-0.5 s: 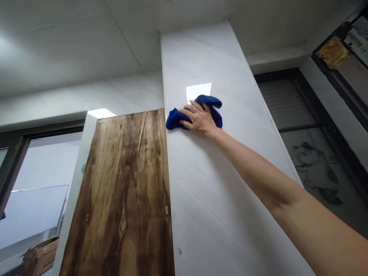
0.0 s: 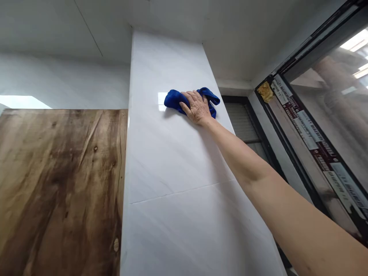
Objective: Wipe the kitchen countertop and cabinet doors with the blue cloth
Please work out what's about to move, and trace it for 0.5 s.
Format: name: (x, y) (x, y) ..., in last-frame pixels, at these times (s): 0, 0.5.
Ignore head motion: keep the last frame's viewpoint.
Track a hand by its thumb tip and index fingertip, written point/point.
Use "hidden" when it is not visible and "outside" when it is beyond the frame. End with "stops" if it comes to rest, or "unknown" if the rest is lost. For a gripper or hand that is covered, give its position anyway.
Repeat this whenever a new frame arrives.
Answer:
blue cloth: (191, 100) (223, 122)
right hand: (181, 104)/(182, 94) (214, 122)/(217, 112)

